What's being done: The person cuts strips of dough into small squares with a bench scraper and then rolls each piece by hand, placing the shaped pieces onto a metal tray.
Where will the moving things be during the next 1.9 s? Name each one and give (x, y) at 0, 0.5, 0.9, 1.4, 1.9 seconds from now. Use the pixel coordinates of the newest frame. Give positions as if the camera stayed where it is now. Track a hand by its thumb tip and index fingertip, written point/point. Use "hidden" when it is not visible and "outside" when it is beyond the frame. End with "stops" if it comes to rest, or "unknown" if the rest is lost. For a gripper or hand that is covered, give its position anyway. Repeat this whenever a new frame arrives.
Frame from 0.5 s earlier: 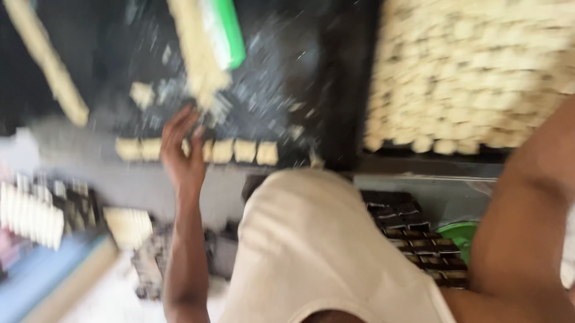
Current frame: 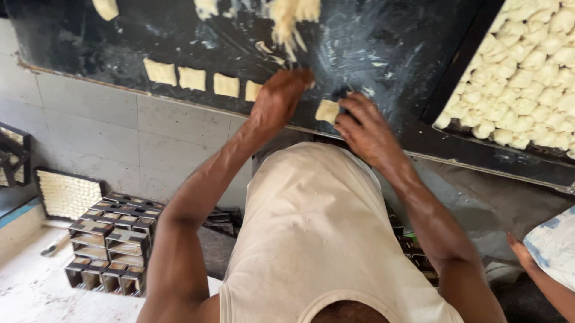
small dough square: (328, 111) (317, 109) (307, 107) (273, 106) (317, 94)
small soft dough lump: hidden (280, 42) (282, 75) (278, 91) (307, 93)
left hand: (301, 88)/(310, 75) (280, 38)/(278, 17) (286, 75)/(290, 61) (272, 99)/(287, 81) (307, 102)/(316, 80)
right hand: (344, 124)/(346, 115) (272, 73)/(267, 67) (307, 110)/(304, 97) (277, 120)/(269, 104) (319, 110)/(318, 101)

